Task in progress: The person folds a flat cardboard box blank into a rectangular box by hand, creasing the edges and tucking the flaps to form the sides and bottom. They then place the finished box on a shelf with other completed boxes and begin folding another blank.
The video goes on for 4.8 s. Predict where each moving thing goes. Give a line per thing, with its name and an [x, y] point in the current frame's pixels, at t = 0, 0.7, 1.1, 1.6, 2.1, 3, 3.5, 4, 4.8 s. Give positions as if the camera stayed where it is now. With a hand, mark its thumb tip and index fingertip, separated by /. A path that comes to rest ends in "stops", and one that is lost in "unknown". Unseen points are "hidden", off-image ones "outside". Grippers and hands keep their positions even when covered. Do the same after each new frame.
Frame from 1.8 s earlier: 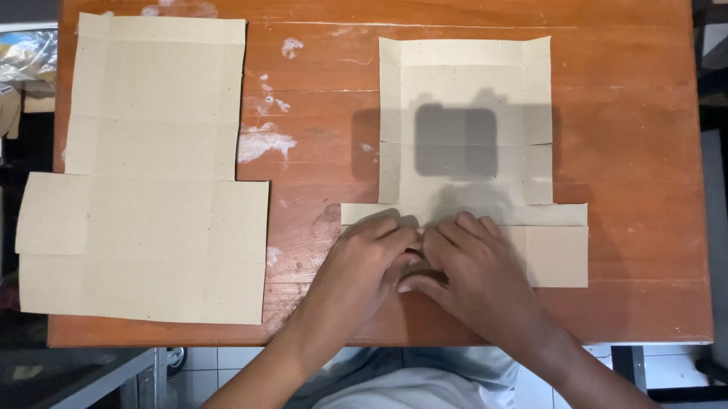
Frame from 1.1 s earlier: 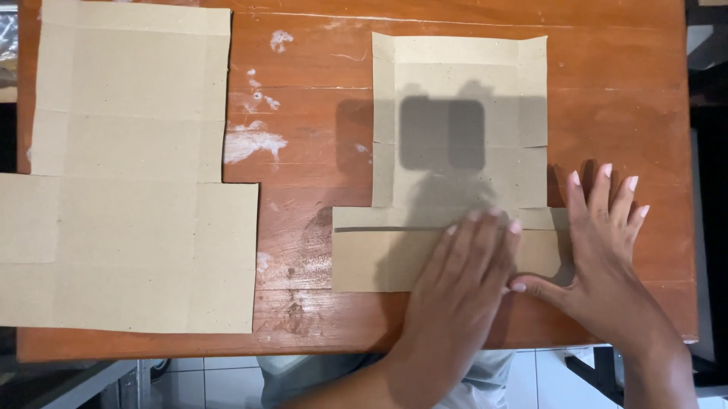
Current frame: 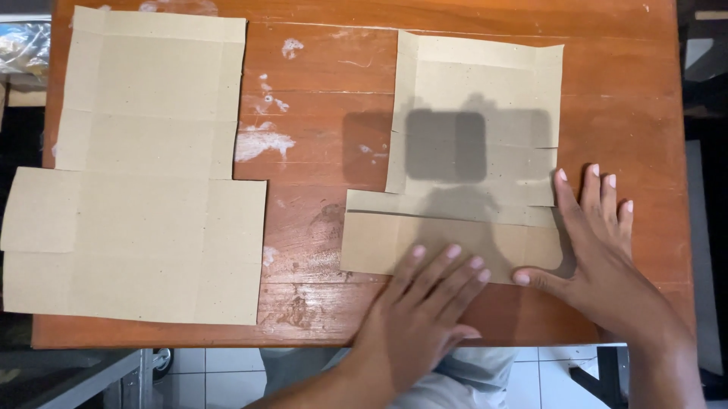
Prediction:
brown cardboard box blank: [471, 185] [473, 192] [466, 188] [457, 204] [450, 210] [441, 214] [420, 199] [395, 161] [434, 162]
left hand: [481, 335]/[485, 269] [418, 283]/[433, 237] [397, 274]/[425, 238] [406, 287]/[418, 256] [390, 385]/[405, 337] [366, 201]/[391, 195] [333, 168]/[393, 188] [351, 151]/[321, 86] [358, 172]/[386, 125]
right hand: [516, 271]/[558, 169] [433, 282]/[475, 178] [500, 268]/[578, 169] [507, 306]/[518, 237] [485, 304]/[486, 302] [422, 359]/[414, 305] [506, 253]/[515, 242] [415, 164]/[436, 63] [481, 223]/[530, 107]

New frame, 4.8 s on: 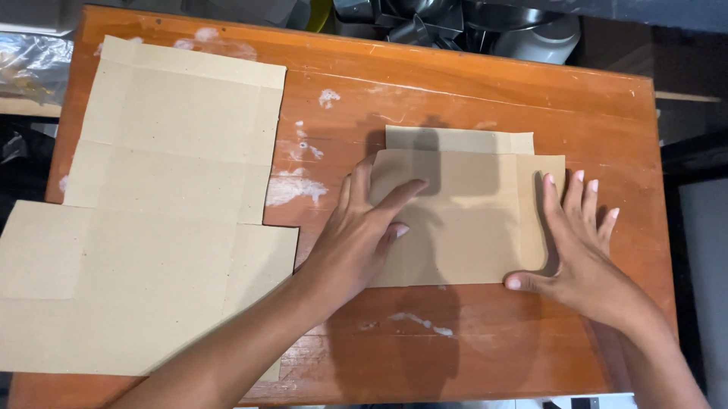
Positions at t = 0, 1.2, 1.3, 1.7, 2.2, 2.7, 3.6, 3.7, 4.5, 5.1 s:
brown cardboard box blank: [464, 220] [481, 234] [499, 246] [495, 309] [460, 268] [455, 264] [461, 263] [461, 262] [474, 311] [482, 293]
left hand: [393, 227]/[427, 186] [410, 227]/[429, 188] [428, 223]/[435, 176] outside/[525, 391] [417, 165]/[416, 127] [414, 164]/[410, 146] [422, 164]/[421, 124] [410, 163]/[411, 124] [427, 302]/[409, 270] [430, 263]/[408, 200]
right hand: [502, 278]/[547, 175] [547, 290]/[581, 190] [566, 278]/[623, 173] [550, 398]/[529, 361] [441, 395]/[453, 315] [404, 192]/[421, 132] [502, 158]/[499, 124] [502, 156]/[499, 125] [516, 249]/[477, 221] [398, 248]/[401, 193]

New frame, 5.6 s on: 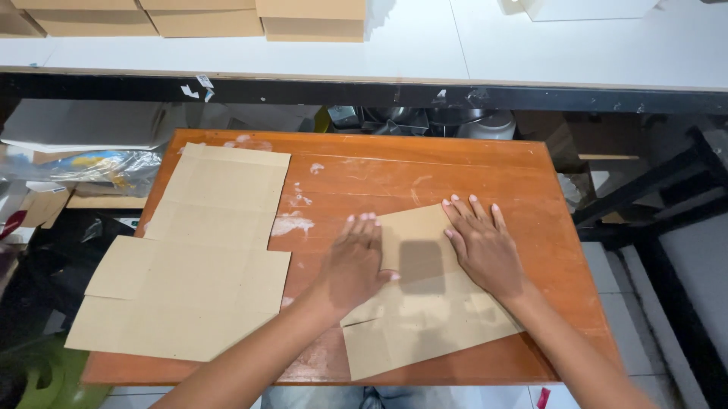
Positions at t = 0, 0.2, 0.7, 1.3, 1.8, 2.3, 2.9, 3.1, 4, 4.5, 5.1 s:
brown cardboard box blank: [430, 286] [424, 289] [417, 285] [408, 275] [399, 256] [398, 252] [390, 247] [382, 249] [389, 252] [382, 247] [389, 254]
left hand: [399, 274]/[377, 225] [465, 261]/[445, 214] [355, 264]/[354, 235] [364, 366]/[344, 322] [330, 328]/[302, 301] [375, 347]/[368, 327] [384, 358]/[372, 323] [385, 361]/[372, 325] [388, 365]/[370, 317] [379, 348]/[356, 307] [394, 356]/[366, 311]
right hand: [446, 230]/[442, 204] [450, 230]/[443, 203] [449, 231]/[444, 207] [418, 196]/[393, 170] [378, 286]/[366, 247] [376, 258]/[376, 224] [337, 266]/[368, 281] [357, 260]/[390, 274] [334, 252]/[343, 274] [358, 235]/[347, 268] [347, 255]/[346, 269]

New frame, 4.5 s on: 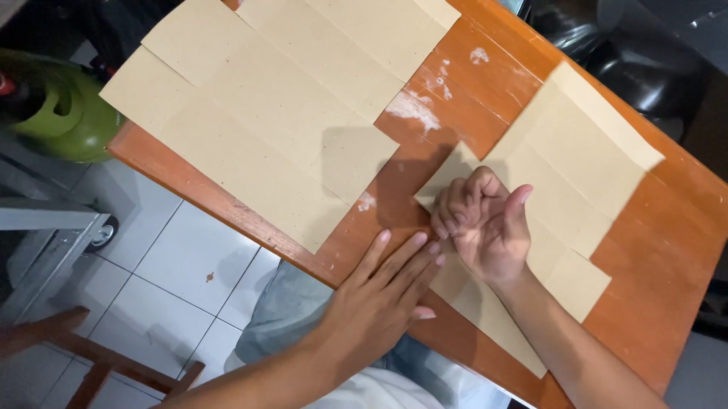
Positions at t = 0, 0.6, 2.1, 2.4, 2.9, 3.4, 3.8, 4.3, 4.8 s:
brown cardboard box blank: [535, 216] [538, 230] [542, 228] [540, 225] [540, 224] [542, 236] [544, 242] [552, 229] [559, 224]
left hand: [437, 308]/[441, 255] [449, 326]/[451, 266] [443, 264]/[475, 241] [455, 282]/[473, 246] [456, 283]/[474, 248] [454, 286]/[471, 249] [498, 262]/[496, 193] [471, 253]/[495, 201] [465, 246]/[494, 214]
right hand: [528, 186]/[473, 212] [500, 203]/[470, 212] [490, 276]/[482, 245] [489, 219]/[500, 175] [479, 182]/[556, 88] [510, 164]/[575, 66] [502, 198]/[508, 137] [503, 188]/[511, 136] [510, 183]/[515, 135]

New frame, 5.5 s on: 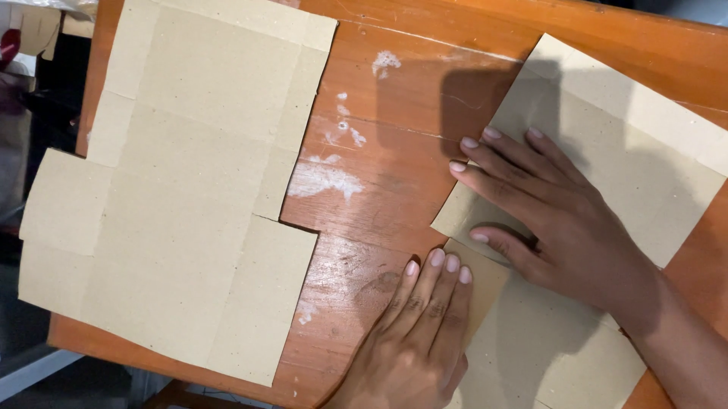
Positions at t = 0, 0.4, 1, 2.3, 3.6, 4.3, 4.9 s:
brown cardboard box blank: [557, 278] [554, 280] [537, 259] [539, 325] [547, 336] [557, 330] [557, 329]
left hand: [445, 332]/[468, 278] [441, 331]/[468, 283] [385, 290]/[415, 250] [489, 387]/[453, 305] [474, 293]/[517, 242] [543, 293]/[545, 205] [550, 289]/[542, 210]
right hand: [474, 230]/[457, 167] [487, 245]/[460, 233] [464, 254]/[446, 241] [476, 258]/[456, 237] [544, 184]/[479, 159] [618, 214]/[537, 211] [655, 146]/[575, 131]

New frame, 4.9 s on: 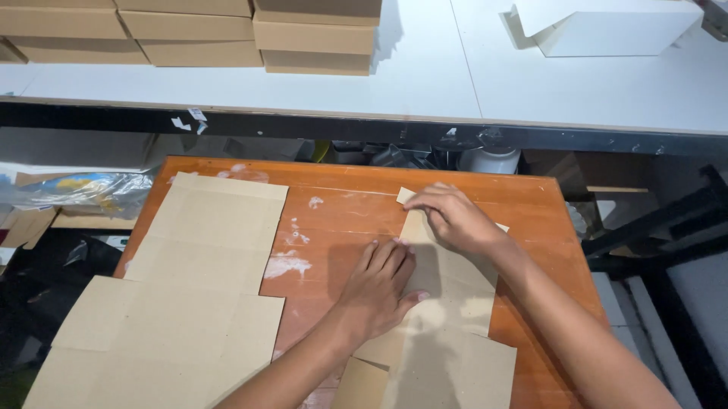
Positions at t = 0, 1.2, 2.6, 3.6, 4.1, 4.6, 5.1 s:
brown cardboard box blank: [439, 318] [444, 323] [443, 318] [450, 322] stops
left hand: [426, 293]/[411, 255] [428, 290]/[410, 268] [428, 287]/[425, 248] [428, 291]/[425, 251] [430, 292]/[426, 251] [429, 289]/[425, 247] [453, 224]/[457, 221]
right hand: [435, 210]/[404, 210] [485, 240]/[487, 215] [452, 257]/[462, 216] [459, 242]/[451, 214] [442, 249]/[445, 212] [452, 266]/[456, 238] [456, 259]/[456, 236]

